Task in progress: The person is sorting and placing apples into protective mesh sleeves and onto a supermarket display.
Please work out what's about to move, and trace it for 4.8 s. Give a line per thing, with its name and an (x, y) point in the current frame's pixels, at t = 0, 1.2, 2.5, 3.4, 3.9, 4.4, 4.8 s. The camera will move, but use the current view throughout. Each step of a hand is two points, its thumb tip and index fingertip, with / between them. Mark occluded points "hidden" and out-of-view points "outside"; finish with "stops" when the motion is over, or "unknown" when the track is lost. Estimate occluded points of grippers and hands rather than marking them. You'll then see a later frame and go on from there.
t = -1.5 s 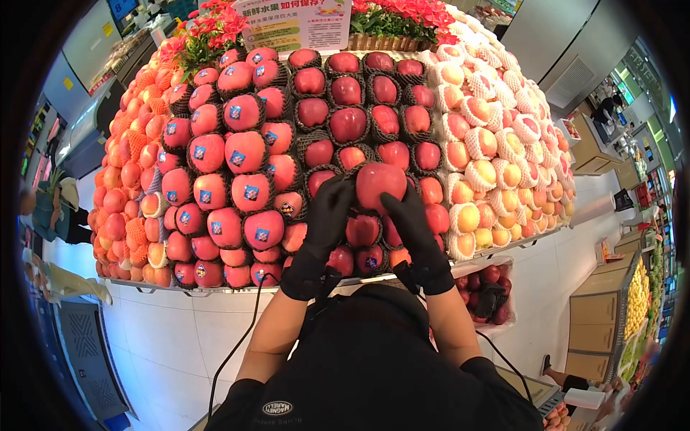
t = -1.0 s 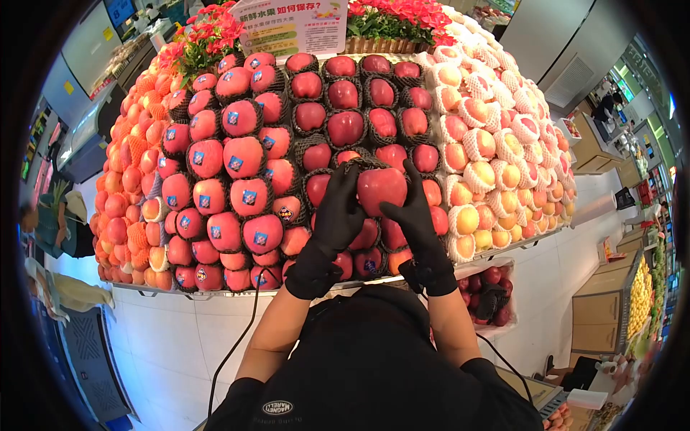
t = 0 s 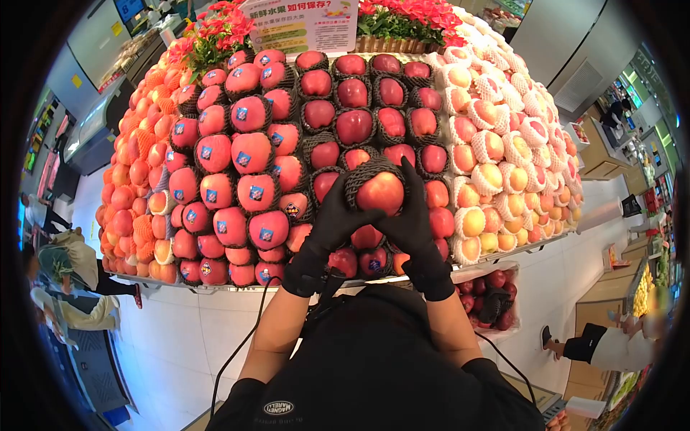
red apple with yellow patch: (379, 193) (363, 188) (378, 204) (387, 186) (368, 184) (377, 187) (402, 189)
black foam mesh sleeve: (371, 175) (363, 180) (376, 191) (393, 185) (367, 186) (377, 173) (399, 175)
left hand: (383, 215)/(366, 172) (360, 202)/(349, 176) (382, 222)/(363, 180) (380, 210)/(366, 164) (360, 195)/(362, 174) (353, 183)/(359, 165) (382, 197)/(384, 172)
right hand: (364, 214)/(405, 160) (400, 188)/(402, 175) (409, 186)/(405, 169) (393, 204)/(417, 161) (399, 203)/(416, 169) (370, 221)/(401, 170) (381, 209)/(422, 168)

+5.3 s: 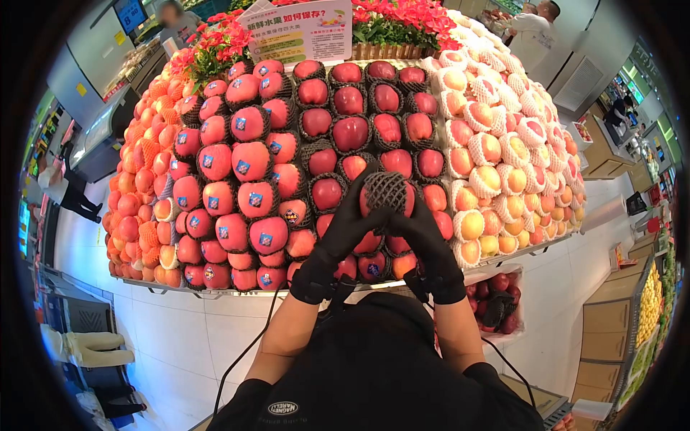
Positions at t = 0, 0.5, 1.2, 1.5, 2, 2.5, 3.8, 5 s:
red apple with yellow patch: (387, 198) (373, 211) (378, 203) (384, 205) (381, 200) (374, 195) (401, 112) (399, 44)
black foam mesh sleeve: (387, 195) (372, 210) (385, 198) (391, 197) (389, 194) (376, 192) (410, 121) (398, 49)
left hand: (388, 209)/(373, 169) (376, 211)/(369, 189) (394, 231)/(368, 183) (391, 234)/(368, 184) (393, 229)/(369, 180) (389, 217)/(374, 177) (358, 187)/(342, 158) (351, 194)/(340, 165)
right hand: (388, 215)/(386, 185) (387, 214)/(394, 180) (388, 214)/(387, 183) (393, 211)/(389, 180) (389, 207)/(388, 179) (387, 196)/(389, 173) (394, 135)/(410, 106) (390, 48)/(404, 36)

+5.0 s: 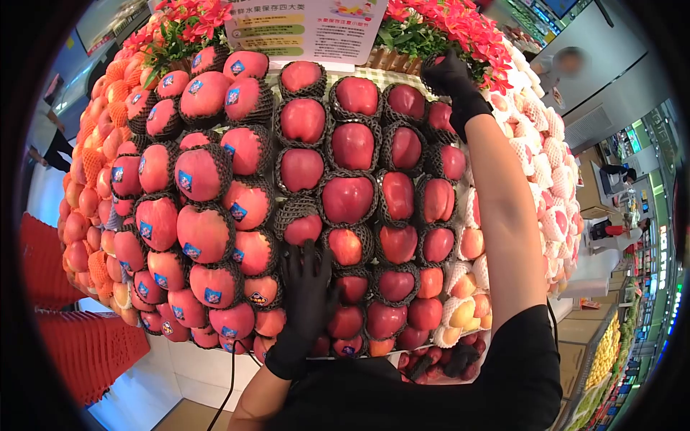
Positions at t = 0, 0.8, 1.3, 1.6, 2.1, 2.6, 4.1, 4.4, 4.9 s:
red apple with yellow patch: (439, 67) (429, 82) stops
black foam mesh sleeve: (436, 73) (427, 88) stops
left hand: (338, 287)/(328, 249) (338, 288)/(329, 248) (337, 293)/(328, 254) (336, 294)/(329, 256) (332, 290)/(315, 261) (317, 316)/(304, 288) (374, 369)/(379, 353) (400, 375)/(404, 361) (411, 379)/(415, 368)
right hand: (425, 69)/(446, 56) (424, 83)/(429, 80) (440, 99)/(444, 92) (451, 117)/(453, 109) (462, 203)/(472, 178) (437, 308)/(451, 288) (433, 374)/(431, 375) (423, 383)/(423, 383) (424, 384)/(427, 376)

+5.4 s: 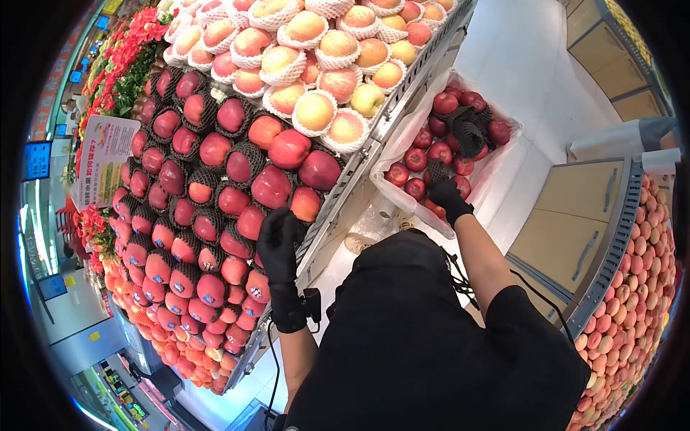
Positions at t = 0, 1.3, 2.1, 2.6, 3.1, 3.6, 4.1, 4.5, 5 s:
black foam mesh sleeve: (437, 175) (309, 165) (254, 232) (240, 220) (241, 215) (267, 211) (284, 200) (309, 190) (326, 183)
left hand: (291, 221)/(285, 210) (268, 237)/(263, 221) (241, 245)/(235, 223) (230, 247)/(227, 234) (239, 236)/(230, 224) (272, 231)/(249, 209) (287, 223)/(268, 203) (311, 215)/(293, 192) (326, 211)/(309, 187)
right hand: (431, 192)/(432, 185) (319, 171)/(316, 149) (265, 217)/(252, 204) (271, 198)/(262, 204) (265, 208)/(252, 179) (342, 165)/(349, 172) (449, 142)/(452, 149) (465, 164)/(464, 171) (462, 185)/(466, 177)

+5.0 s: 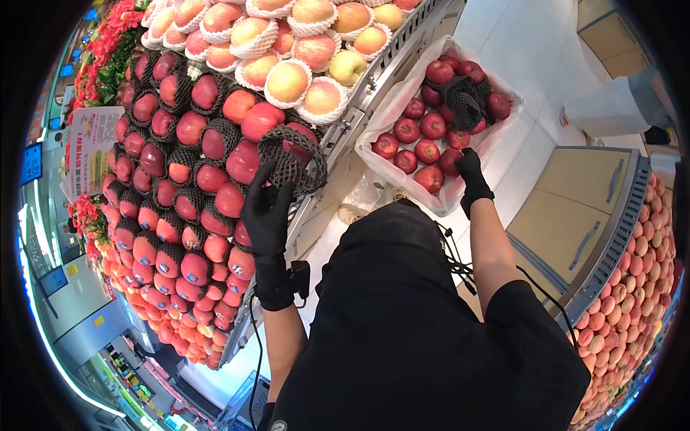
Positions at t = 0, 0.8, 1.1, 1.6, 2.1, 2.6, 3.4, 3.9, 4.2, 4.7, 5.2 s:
black foam mesh sleeve: (291, 159) (305, 163) (305, 163) (293, 170) (284, 172) (238, 188) (177, 225) (165, 237) (146, 240) (141, 224) (136, 213)
dark red apple: (451, 162) (451, 162) (449, 159) (448, 159) (448, 160) (430, 137) (254, 108) (170, 200) (155, 238) (136, 236) (137, 221)
left hand: (292, 189)/(274, 164) (304, 189)/(288, 164) (304, 189)/(288, 165) (294, 194)/(276, 173) (277, 195)/(264, 176) (238, 209)/(229, 195) (194, 240)/(185, 228) (185, 247)/(169, 236) (174, 250)/(153, 234) (151, 238)/(152, 215) (152, 223)/(162, 216)
right hand: (456, 159)/(461, 151) (453, 164)/(453, 153) (438, 162)/(449, 159) (440, 163)/(456, 154) (436, 166)/(458, 151) (430, 132)/(442, 118) (260, 101)/(270, 85) (170, 195)/(179, 165) (157, 234)/(160, 199) (152, 239)/(137, 200) (164, 240)/(130, 188)

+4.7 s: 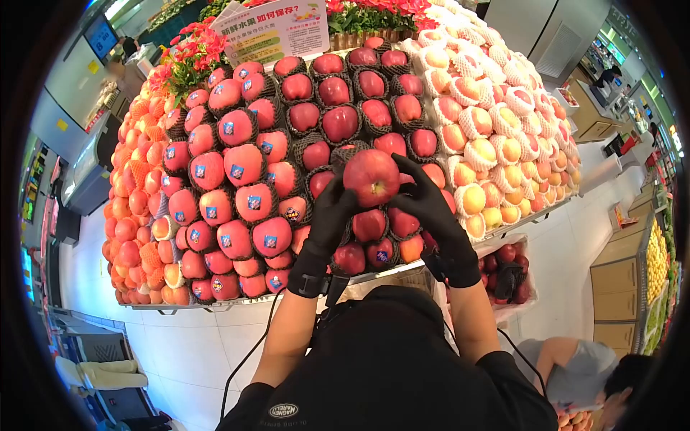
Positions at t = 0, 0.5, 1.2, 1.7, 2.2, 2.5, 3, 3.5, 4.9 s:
black foam mesh sleeve: (344, 164) (357, 154) (376, 139) (353, 128) (360, 136) (355, 143) (357, 140) hidden (344, 158)
dark red apple: (371, 178) (396, 177) (404, 158) (383, 165) (382, 165) (389, 167) (399, 166) (376, 156) (422, 148)
left hand: (357, 190)/(356, 172) (365, 181)/(375, 188) (383, 171)/(380, 154) (377, 187)/(364, 156) (376, 188)/(366, 163) (363, 175)/(362, 161) (384, 180)/(369, 155) (389, 182)/(370, 153) (345, 177)/(345, 167)
right hand: (388, 201)/(393, 157) (395, 216)/(404, 146) (395, 186)/(417, 131) (389, 206)/(410, 132) (379, 203)/(399, 136) (379, 195)/(399, 139) (409, 168)/(406, 145) (410, 164)/(404, 147) (416, 166)/(429, 133)

